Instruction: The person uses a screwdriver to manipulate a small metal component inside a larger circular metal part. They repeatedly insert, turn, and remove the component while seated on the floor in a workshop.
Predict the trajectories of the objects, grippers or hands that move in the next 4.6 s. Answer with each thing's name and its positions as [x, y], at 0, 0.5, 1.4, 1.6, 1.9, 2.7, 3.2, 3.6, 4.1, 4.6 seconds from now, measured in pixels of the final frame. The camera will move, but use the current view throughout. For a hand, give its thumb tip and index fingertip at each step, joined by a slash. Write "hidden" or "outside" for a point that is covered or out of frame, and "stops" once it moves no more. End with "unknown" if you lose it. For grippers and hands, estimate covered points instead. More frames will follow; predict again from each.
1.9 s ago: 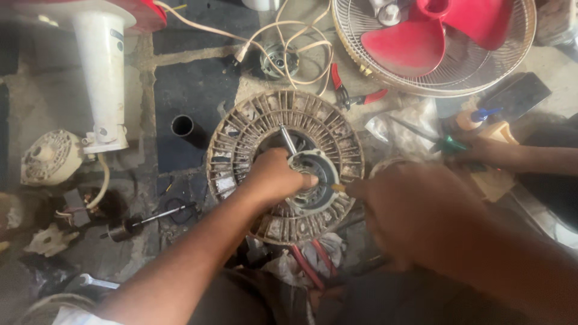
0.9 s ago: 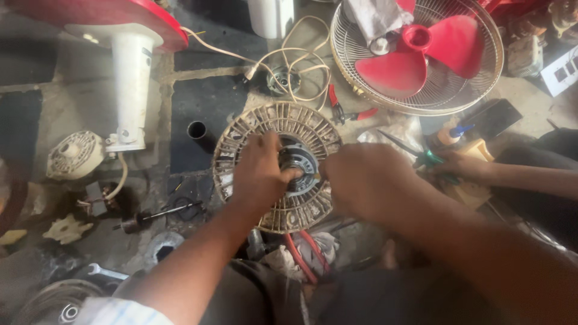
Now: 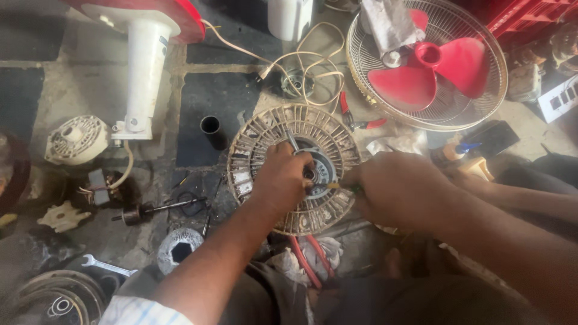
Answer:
green and yellow screwdriver: [343, 187] [350, 184] [349, 180] [439, 235] outside hidden hidden hidden hidden hidden
round metal motor end cover: [314, 174] [319, 178] [320, 166] [319, 156] [316, 148] [304, 149] [281, 171] [275, 183] [283, 181] [310, 197]
left hand: [310, 188]/[312, 166] [315, 189]/[317, 168] [312, 167]/[312, 156] [310, 161]/[313, 147] [310, 145]/[312, 138] [293, 151]/[298, 138] [272, 185]/[275, 168] [270, 202]/[269, 182] [280, 197]/[279, 179] [308, 212]/[306, 194]
right hand: [364, 202]/[342, 185] [373, 193]/[355, 186] [363, 201]/[353, 181] [432, 257]/[445, 231] outside [423, 233]/[423, 232] [436, 187]/[441, 190] [209, 293]/[213, 272] [313, 266]/[323, 263] [327, 217]/[320, 216]

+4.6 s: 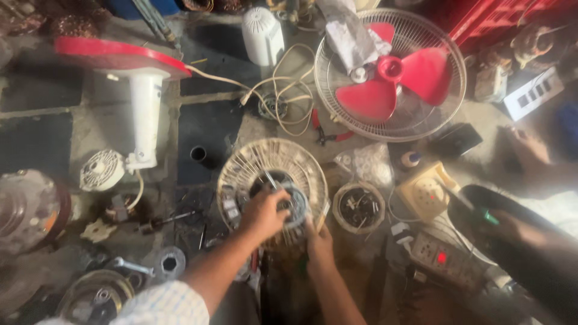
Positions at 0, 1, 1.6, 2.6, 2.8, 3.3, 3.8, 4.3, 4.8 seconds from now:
green and yellow screwdriver: hidden [343, 268] [338, 223] [332, 218] [333, 212] [328, 210] [326, 213] [336, 232] [324, 218]
round metal motor end cover: [290, 205] [309, 222] [312, 223] [308, 220] [309, 216] [311, 216] [316, 223] [310, 219] [310, 220]
beige ribbed plastic spool: [273, 191] [302, 209] stops
left hand: [291, 216]/[289, 201] [306, 233]/[302, 217] [309, 236]/[305, 220] [299, 218]/[300, 197] [285, 202]/[287, 186] [314, 221]/[314, 190] [314, 222]/[326, 196] [301, 226]/[308, 204] [305, 224]/[317, 205]
right hand: [309, 219]/[304, 218] [347, 290]/[351, 263] [342, 230]/[335, 222] [339, 227]/[336, 226] [340, 216]/[337, 217] [339, 218]/[337, 217] [336, 220]/[338, 216] [340, 243]/[336, 229] [334, 238]/[335, 234]

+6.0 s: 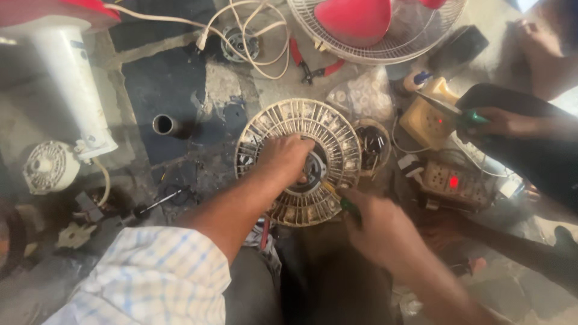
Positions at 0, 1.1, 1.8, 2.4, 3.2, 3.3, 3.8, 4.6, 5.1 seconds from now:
green and yellow screwdriver: [340, 199] [330, 185] [334, 198] [346, 187] [342, 182] [342, 181] [349, 172] [357, 176] [356, 176]
round metal motor end cover: [306, 172] [309, 173] [309, 174] [319, 173] [308, 177] stops
left hand: [302, 179]/[309, 151] [308, 183]/[311, 153] [308, 184]/[311, 149] [317, 174]/[319, 148] [301, 175]/[302, 161] [302, 176]/[303, 160] [304, 174]/[303, 162] stops
right hand: [347, 214]/[341, 187] [339, 204]/[333, 185] [347, 214]/[338, 191] [351, 192]/[340, 179] [353, 194]/[338, 175] [352, 192]/[337, 175] [366, 168]/[360, 162] [387, 155]/[373, 178] [385, 154]/[373, 177]

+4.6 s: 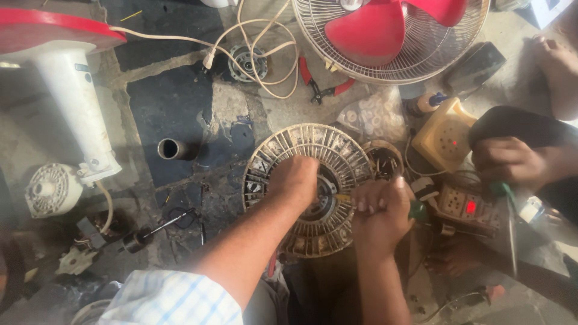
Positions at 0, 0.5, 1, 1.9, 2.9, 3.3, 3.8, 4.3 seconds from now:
green and yellow screwdriver: [370, 202] [368, 202] [371, 202] [368, 204] [368, 202] [367, 203] [358, 207] [370, 211]
right hand: [402, 182]/[387, 205] [400, 180]/[387, 203] [399, 183]/[387, 206] [392, 184]/[381, 208] [391, 184]/[379, 207] [389, 185]/[378, 208] [367, 192]/[361, 214] [379, 196]/[375, 218]

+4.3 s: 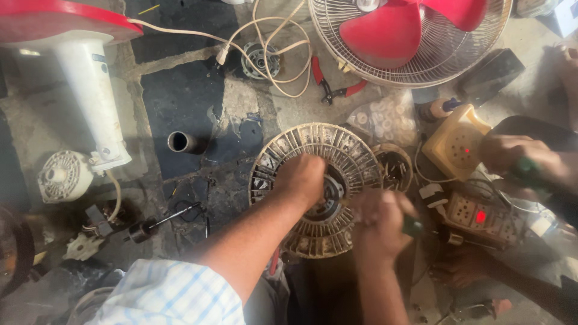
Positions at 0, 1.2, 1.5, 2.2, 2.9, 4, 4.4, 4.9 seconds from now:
green and yellow screwdriver: [377, 214] [335, 182] [338, 202] [406, 173] [352, 155] [346, 147] [341, 149] [340, 149]
left hand: [319, 188]/[315, 176] [309, 171]/[314, 151] [307, 178]/[314, 128] [296, 181]/[284, 153] [323, 200]/[286, 160] stops
right hand: [387, 199]/[382, 222] [328, 195]/[337, 179] [327, 203]/[338, 199] [417, 150]/[393, 168] [349, 124]/[344, 152] [336, 119]/[339, 139] [330, 120]/[334, 140] [326, 122]/[332, 137]

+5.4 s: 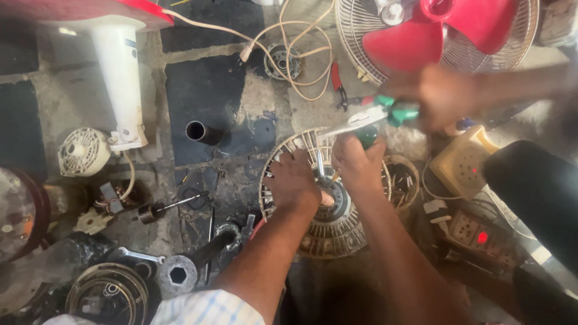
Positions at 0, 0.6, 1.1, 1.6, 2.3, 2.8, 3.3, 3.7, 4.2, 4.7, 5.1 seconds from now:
green and yellow screwdriver: [354, 155] [359, 160] [415, 209] [394, 245] [367, 222] [365, 215] [369, 240] [358, 241] [349, 233] [355, 225] [343, 215]
round metal motor end cover: [331, 200] [330, 201] [330, 199] [330, 200] [336, 198] [336, 194] [336, 192] [336, 191] [335, 187] stops
left hand: [324, 198]/[299, 159] [322, 196]/[298, 158] [330, 202]/[299, 160] [332, 203]/[300, 162] [336, 202]/[310, 162] [331, 190]/[322, 173] [317, 165]/[319, 162] [321, 182]/[318, 172] [319, 186]/[313, 173] [321, 187]/[314, 174] [324, 189]/[317, 175]
right hand: [344, 130]/[349, 143] [351, 136]/[354, 145] [426, 191]/[421, 199] [409, 273]/[410, 256] [374, 246]/[368, 215] [374, 242]/[369, 216] [378, 265]/[377, 236] [369, 272]/[362, 242] [357, 266]/[353, 232] [362, 248]/[361, 226] [348, 233]/[348, 210]

